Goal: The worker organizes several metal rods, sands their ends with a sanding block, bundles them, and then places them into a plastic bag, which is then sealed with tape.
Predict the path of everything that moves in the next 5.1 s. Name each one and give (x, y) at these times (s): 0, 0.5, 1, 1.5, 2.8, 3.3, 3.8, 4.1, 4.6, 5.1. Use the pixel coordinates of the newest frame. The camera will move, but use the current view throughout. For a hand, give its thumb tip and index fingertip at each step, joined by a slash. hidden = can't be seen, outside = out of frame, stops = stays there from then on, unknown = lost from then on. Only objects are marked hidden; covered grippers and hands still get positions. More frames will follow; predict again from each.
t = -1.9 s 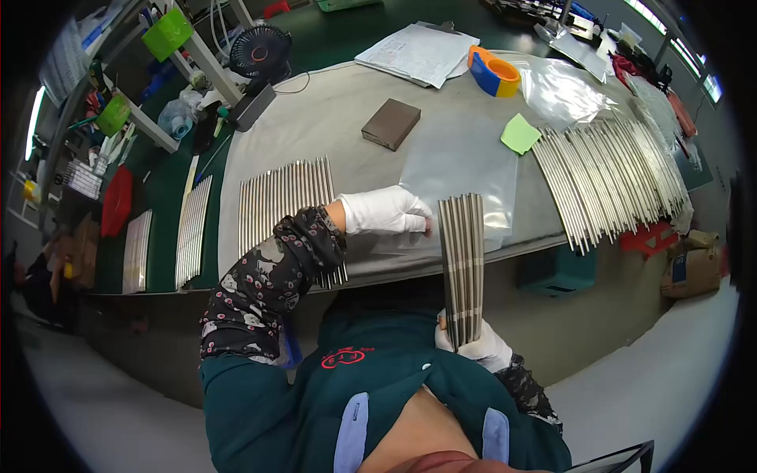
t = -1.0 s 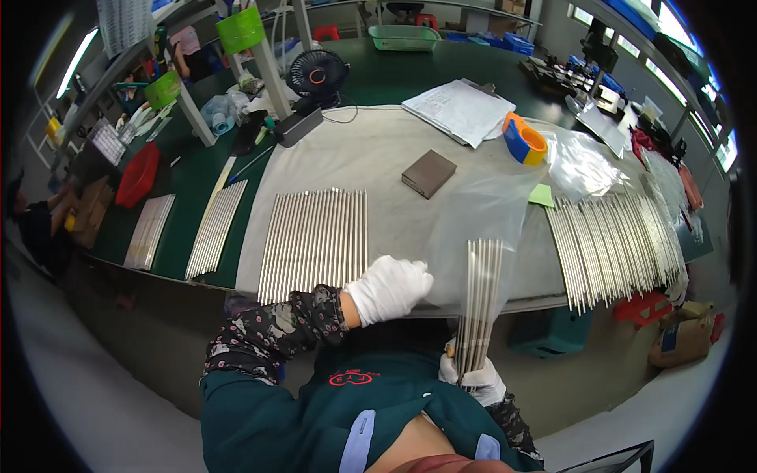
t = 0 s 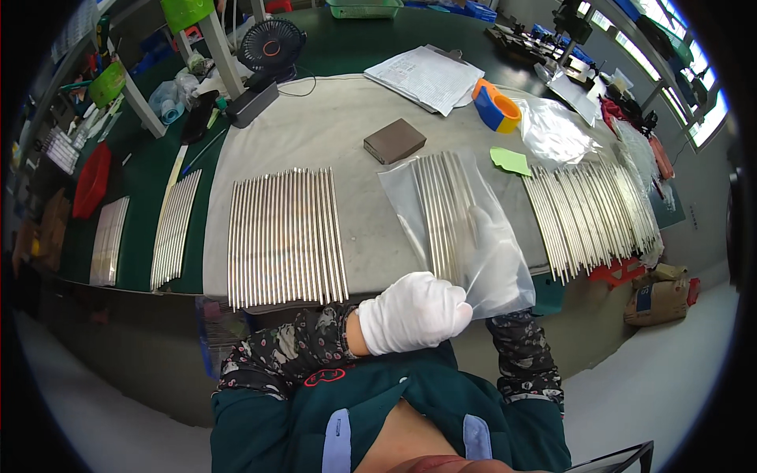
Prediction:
bundle of metal rods: (447, 213) (451, 192) (453, 198) stops
clear plastic bag: (459, 231) (460, 224) (463, 219) (455, 213) stops
large bundle of metal rods: (285, 236) (285, 236) (285, 236) (293, 247) (290, 264) (290, 265) (292, 266) stops
pair of metal rods: hidden hidden hidden hidden (238, 258) (239, 259) (232, 263) (204, 265) (197, 262) (204, 241)
left hand: (448, 324)/(441, 321) (450, 317)/(443, 314) (253, 219)/(254, 198) (280, 217)/(279, 180) (224, 199)/(221, 187) (239, 209)/(233, 198) (234, 221)/(230, 198) (214, 210)/(214, 194) (202, 208)/(204, 191) (207, 221)/(202, 207)
right hand: (466, 239)/(475, 218) (454, 246)/(456, 213) (464, 347)/(453, 342) (293, 214)/(291, 177) (296, 236)/(288, 197) (308, 211)/(304, 183) (312, 207)/(307, 183) (313, 211)/(306, 189) (313, 202)/(310, 183) (318, 196)/(314, 180)

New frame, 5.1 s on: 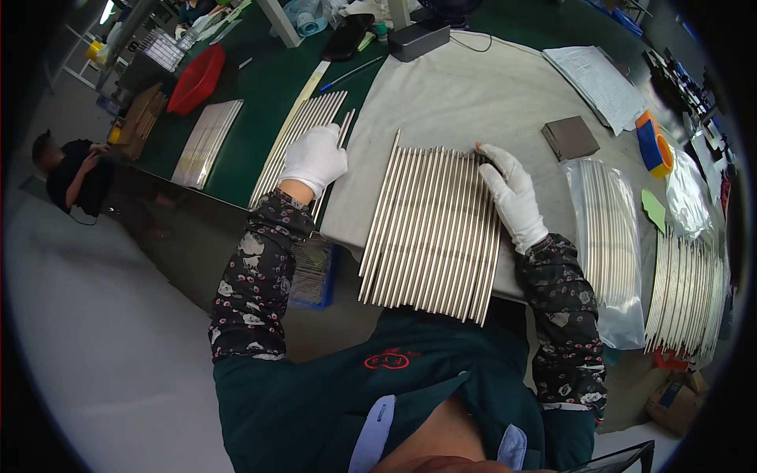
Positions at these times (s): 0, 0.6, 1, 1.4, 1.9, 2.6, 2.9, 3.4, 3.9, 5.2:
large bundle of metal rods: (433, 231) (434, 232) (430, 232) (427, 233) (458, 236) (467, 242) (468, 243) (465, 241) (474, 239) (477, 248)
pair of metal rods: (330, 171) (298, 90) (361, 207) (360, 210) (391, 201) hidden hidden hidden hidden hidden
left hand: (338, 150)/(334, 133) (327, 110)/(319, 110) (352, 246)/(356, 242) (375, 226)/(377, 192) (457, 260)/(465, 191) (461, 181)/(461, 140) (469, 173)/(469, 143) (474, 201)/(485, 160) (486, 185)/(488, 154) (536, 171)/(532, 169)
right hand: (482, 169)/(481, 148) (480, 174)/(479, 153) (478, 180)/(475, 158) (476, 192)/(473, 162) (494, 257)/(500, 208) (482, 198)/(499, 154) (475, 187)/(492, 146) (495, 255)/(512, 206) (466, 324)/(470, 315) (579, 287)/(592, 272)

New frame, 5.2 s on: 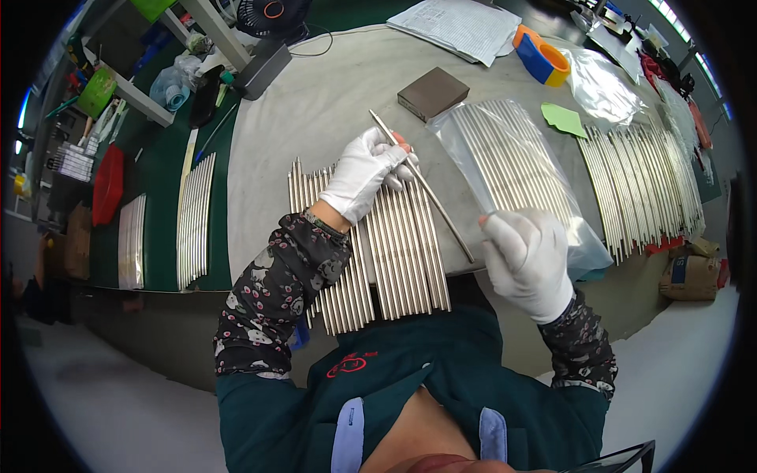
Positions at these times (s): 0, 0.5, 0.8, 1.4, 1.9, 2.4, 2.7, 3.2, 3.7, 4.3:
brown sanding block: (433, 93) (426, 91) (449, 98) (535, 178) (544, 177) (533, 187) (470, 216) (458, 199) (468, 198) (446, 205)
right hand: (492, 239)/(491, 221) (411, 111)/(439, 73) (447, 126)/(453, 65) (549, 208)/(519, 178) (550, 200)/(561, 166) (526, 215)/(534, 162) (466, 251)/(463, 197) (458, 232)/(448, 184) (469, 231)/(466, 181) (452, 244)/(438, 196)

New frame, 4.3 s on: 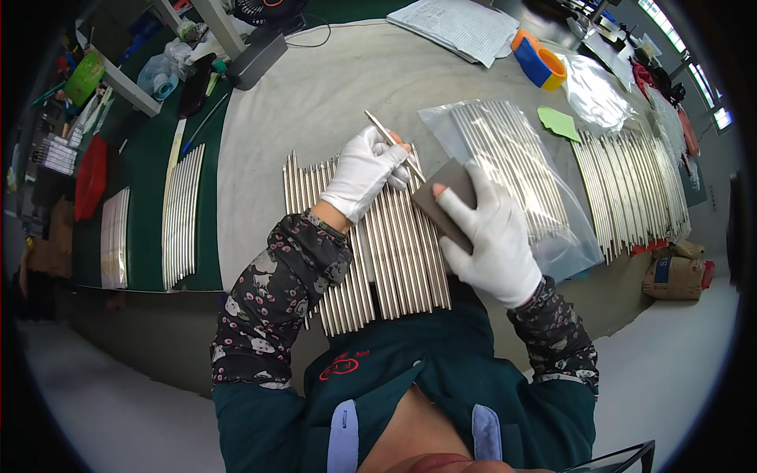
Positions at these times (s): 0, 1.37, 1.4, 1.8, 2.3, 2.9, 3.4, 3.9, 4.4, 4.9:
large bundle of metal rods: (373, 240) (373, 240) (373, 240) (366, 236) (367, 237) (370, 243) (373, 243) (381, 236) (425, 144) (388, 128)
single metal rod: (422, 181) (439, 213) (440, 214) (435, 212) hidden hidden hidden hidden hidden hidden
brown sanding block: (451, 203) (466, 91) stops
left hand: (407, 145)/(402, 143) (439, 169)/(423, 172) (437, 172)/(419, 173) (316, 215)/(305, 183) (345, 180)/(336, 146) (344, 190)/(335, 158) (307, 307)/(346, 256) (395, 279)/(436, 279) (451, 176)/(445, 100) (425, 163)/(415, 108)
right hand: (453, 241)/(442, 194) (463, 179)/(475, 126) (460, 204)/(469, 151) (433, 297)/(425, 245) (364, 189)/(363, 142) (364, 194)/(360, 149) (456, 297)/(445, 310) (393, 304)/(373, 304) (514, 140)/(448, 220) (350, 117)/(356, 62)

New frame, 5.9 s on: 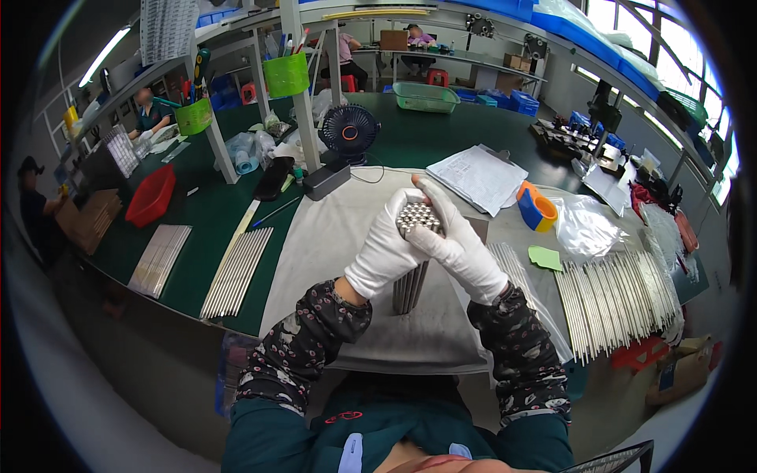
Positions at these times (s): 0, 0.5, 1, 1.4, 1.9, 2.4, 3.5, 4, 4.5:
left hand: (442, 239)/(427, 207) (433, 231)/(421, 207) (433, 227)/(421, 204) (435, 228)/(422, 205) (437, 230)/(429, 202) (434, 227)/(428, 209) (428, 235)/(429, 212) stops
right hand: (405, 241)/(415, 191) (430, 226)/(424, 200) (428, 223)/(437, 206) (430, 223)/(435, 203) (428, 223)/(435, 204) (428, 222)/(438, 205) (428, 223)/(428, 203) (428, 220)/(430, 206) (421, 221)/(423, 210)

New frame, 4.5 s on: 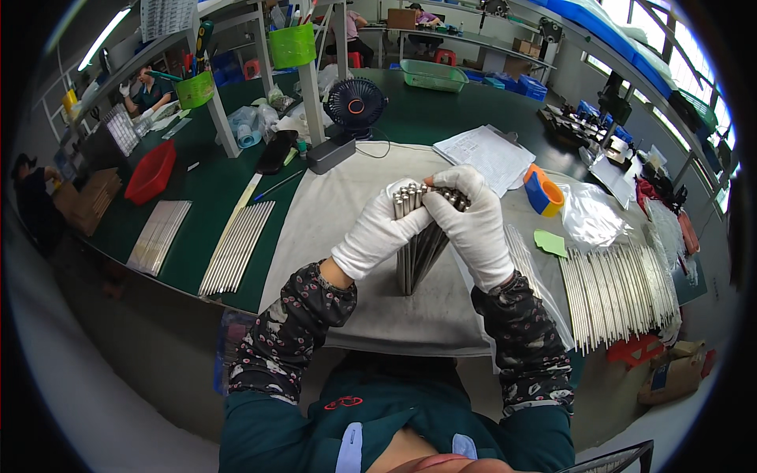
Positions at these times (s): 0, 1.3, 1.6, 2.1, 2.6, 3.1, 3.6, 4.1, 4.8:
single metal rod: hidden hidden hidden hidden hidden hidden (421, 184) (419, 181) (435, 153)
left hand: (433, 209)/(433, 196) (435, 222)/(436, 195) (436, 225)/(439, 198) (434, 241)/(432, 200) (445, 247)/(438, 199) (437, 245)/(438, 207) (441, 246)/(432, 205) (442, 244)/(435, 213) (443, 242)/(442, 213)
right hand: (430, 197)/(433, 186) (416, 203)/(416, 183) (428, 204)/(429, 166) (425, 195)/(433, 143) (402, 227)/(432, 147) (409, 238)/(423, 161) (431, 190)/(429, 179) (431, 169)/(429, 164) (422, 94)/(430, 97)

